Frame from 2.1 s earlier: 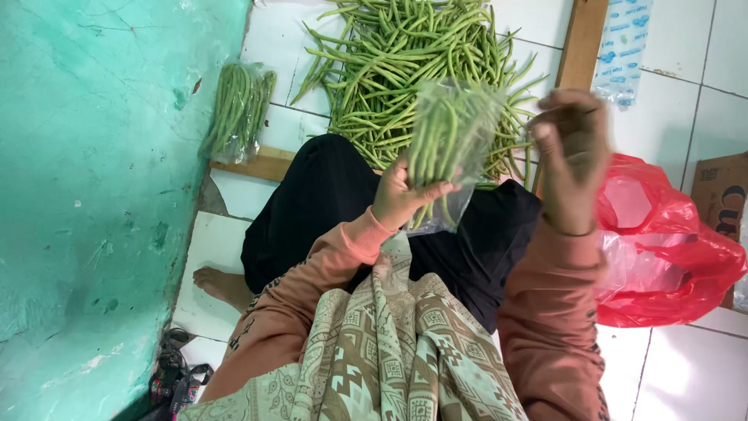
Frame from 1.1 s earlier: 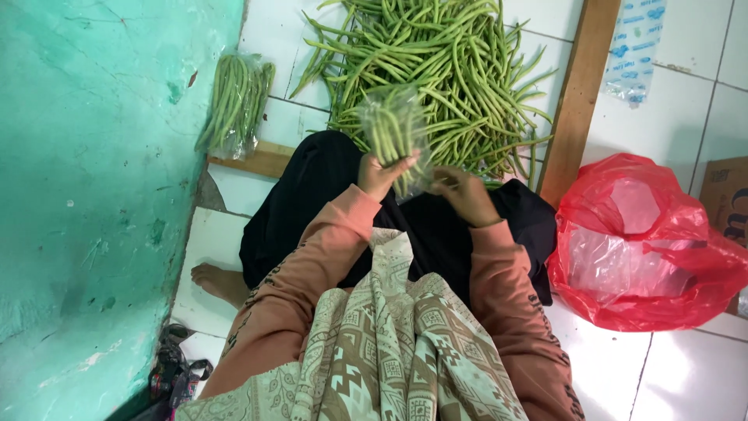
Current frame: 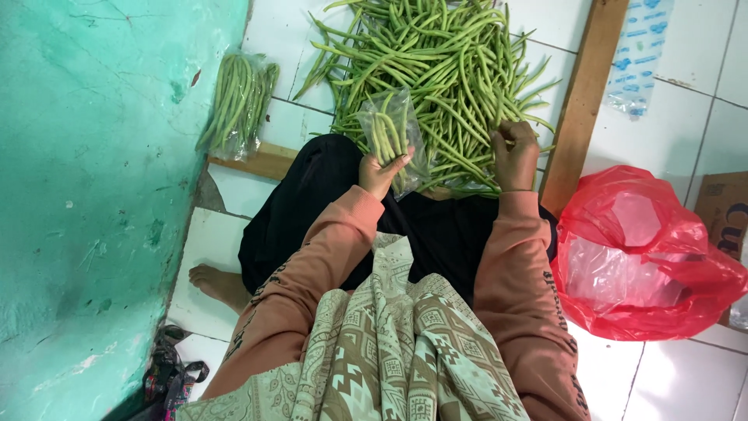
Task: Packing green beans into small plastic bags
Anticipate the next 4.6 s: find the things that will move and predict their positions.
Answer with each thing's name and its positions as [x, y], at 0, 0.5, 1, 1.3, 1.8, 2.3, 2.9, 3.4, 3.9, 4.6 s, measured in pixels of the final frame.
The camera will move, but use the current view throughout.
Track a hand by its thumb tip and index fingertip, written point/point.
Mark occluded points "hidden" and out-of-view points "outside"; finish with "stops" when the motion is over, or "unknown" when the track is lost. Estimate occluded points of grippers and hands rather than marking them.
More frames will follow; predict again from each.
clear plastic bag of green beans: [392, 140] [426, 153] [438, 172] [437, 179] [442, 188] [446, 187] [426, 168] [383, 150] [384, 146] [414, 167]
long green bean: hidden [622, 110] [604, 158] [587, 174] [544, 169] [472, 187] hidden hidden hidden hidden
long green bean: hidden hidden hidden hidden hidden hidden hidden [488, 160] [491, 157] [513, 146]
left hand: [414, 155]/[413, 147] [424, 178]/[418, 170] [428, 191]/[424, 184] [427, 194]/[431, 181] [434, 202]/[435, 187] [434, 201]/[432, 190] [422, 186]/[422, 183] [390, 140]/[385, 137] [373, 132]/[379, 129] [403, 160]/[408, 167]
right hand: [493, 130]/[500, 124] [600, 114]/[598, 100] [569, 159]/[570, 147] [551, 173]/[553, 166] [526, 170]/[522, 160] [498, 176]/[498, 170] [475, 167]/[481, 147] [469, 178]/[481, 168] [471, 172]/[473, 165] [498, 160]/[503, 155]

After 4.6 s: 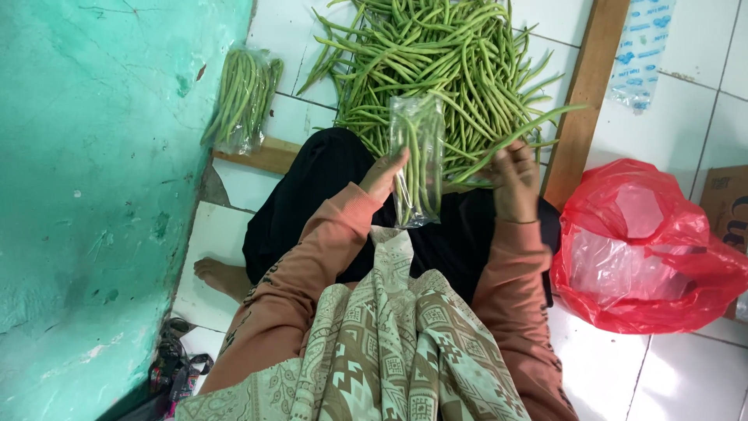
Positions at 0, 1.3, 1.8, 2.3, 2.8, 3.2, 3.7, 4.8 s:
clear plastic bag of green beans: [416, 160] [458, 193] [450, 189] [446, 188] [443, 179] [425, 197] [423, 210] [424, 207]
long green bean: [514, 137] [563, 172] [514, 172] [479, 174] hidden hidden hidden hidden
left hand: [405, 153]/[411, 161] [445, 206]/[447, 199] [441, 202]/[447, 189] [440, 195]/[433, 198] [433, 178]/[441, 169] [438, 165]/[413, 106] [435, 153]/[431, 155] [405, 137]/[408, 125]
right hand: [500, 151]/[504, 146] [605, 171]/[603, 158] [564, 159]/[556, 150] [495, 177]/[507, 171] [466, 207]/[475, 157] [418, 237]/[415, 229] [422, 244]/[425, 246] [427, 241]/[434, 248]

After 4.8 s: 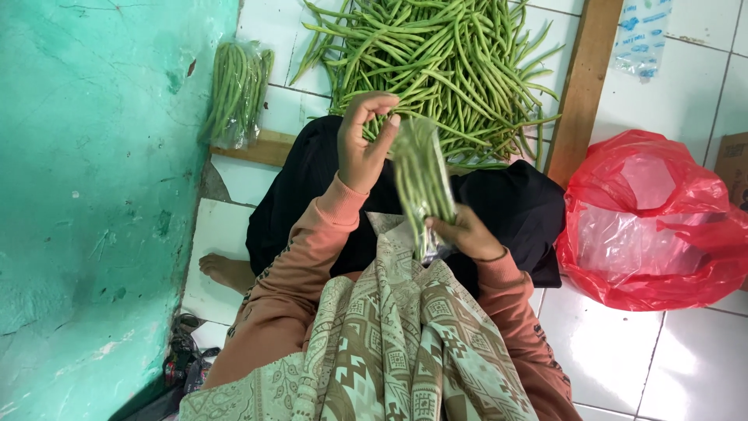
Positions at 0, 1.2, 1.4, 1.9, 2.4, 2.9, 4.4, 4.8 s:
clear plastic bag of green beans: [422, 187] [442, 150] [440, 157] [444, 176] [444, 184] [447, 185] [367, 181] [342, 187]
left hand: [394, 112]/[397, 100] [458, 170]/[454, 157] [452, 169]/[445, 154] [458, 184]/[451, 170] [466, 187]/[452, 184] [460, 178]/[458, 169] [316, 176]/[303, 163] [298, 188]/[272, 158]
right hand: [427, 222]/[434, 228] [452, 189]/[459, 171] [441, 195]/[451, 184] [454, 187]/[457, 183] [462, 188]/[463, 190] [460, 191]/[462, 194] [423, 177]/[433, 156] [389, 152]/[393, 127]

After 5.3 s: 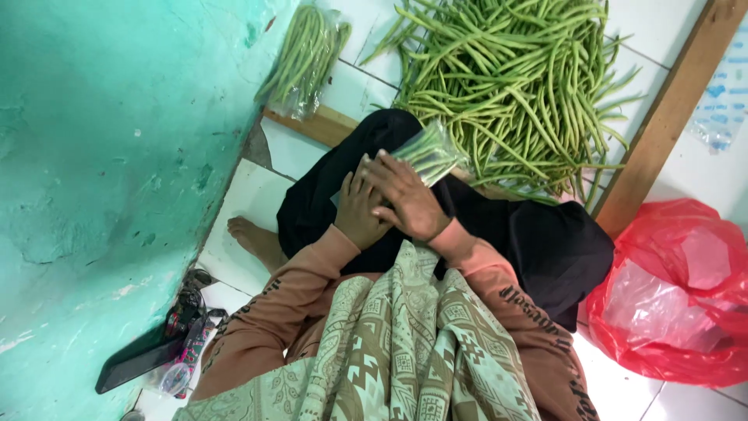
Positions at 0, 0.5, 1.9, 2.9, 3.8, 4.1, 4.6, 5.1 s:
clear plastic bag of green beans: [409, 164] [396, 178] [388, 169] [385, 174] [379, 159] [379, 146] [304, 59] [302, 63]
left hand: [401, 213]/[391, 176] [365, 184]/[360, 173] [383, 170]/[364, 140] [358, 216]/[355, 225] [358, 205]/[339, 183] [345, 180]/[328, 156] [293, 97]/[265, 101] [400, 147]/[390, 114]
right hand: [366, 212]/[362, 173] [457, 150]/[451, 151] [366, 176]/[370, 134] [356, 208]/[343, 175] [427, 128]/[431, 121] [421, 109]/[425, 106] [326, 76]/[325, 60] [441, 163]/[444, 155]

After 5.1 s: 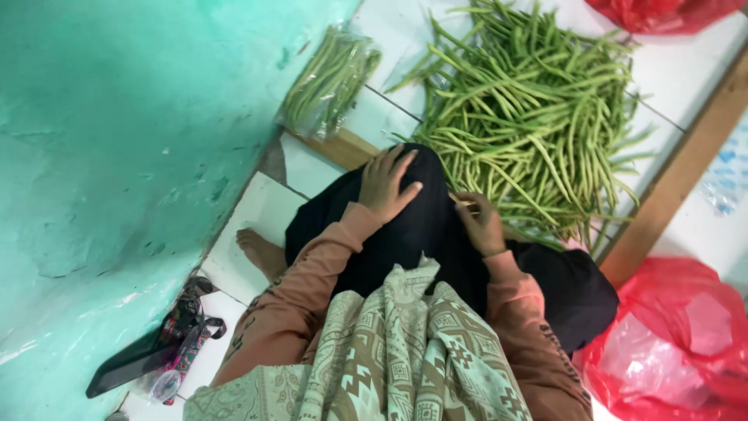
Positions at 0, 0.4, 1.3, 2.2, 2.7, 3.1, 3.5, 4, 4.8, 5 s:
empty clear plastic bag: hidden hidden hidden hidden [676, 384] [673, 393] [553, 295] [546, 318] [570, 297] [580, 283]
left hand: [420, 184]/[414, 151] [459, 221]/[455, 206] [466, 230]/[474, 216] [612, 372]/[638, 350] [598, 357]/[618, 348] [583, 354]/[607, 348] [510, 255]/[510, 259] [518, 268]/[526, 263] [533, 254]/[526, 267] [537, 233]/[531, 250]
right hand: [457, 202]/[459, 194] [445, 223]/[444, 208] [519, 252]/[525, 244] [612, 347]/[623, 342] [633, 347]/[667, 356] [664, 407]/[674, 406] [590, 344]/[586, 336] [586, 361]/[597, 359] [620, 340]/[633, 341] [642, 335]/[634, 323]

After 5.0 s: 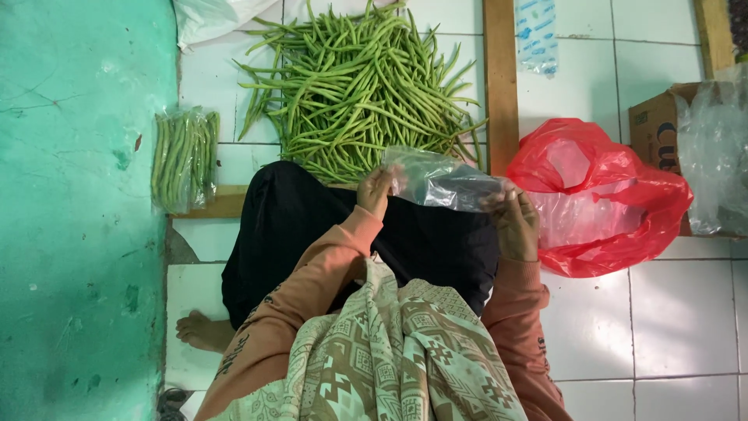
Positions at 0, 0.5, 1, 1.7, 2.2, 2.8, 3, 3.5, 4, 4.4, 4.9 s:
empty clear plastic bag: [446, 182] [446, 177] [467, 211] [473, 229] [457, 231] [485, 218] [478, 230] [475, 221] stops
left hand: [390, 166]/[397, 182] [374, 152]/[378, 162] [417, 207]/[415, 214] [414, 236]/[412, 243] [419, 235]/[421, 241] [448, 269]/[465, 265] [438, 278]/[461, 279] [435, 276]/[465, 278] [446, 294]/[472, 275] [440, 291]/[469, 280] [438, 286]/[467, 284]
right hand: [513, 191]/[506, 187] [524, 182]/[518, 182] [544, 188]/[542, 188] [402, 258]/[409, 225] [495, 211]/[500, 187] [530, 196]/[532, 200] [515, 214]/[510, 203] [447, 239]/[445, 214] [463, 172]/[466, 170] [532, 145]/[500, 150] [507, 176]/[510, 180]

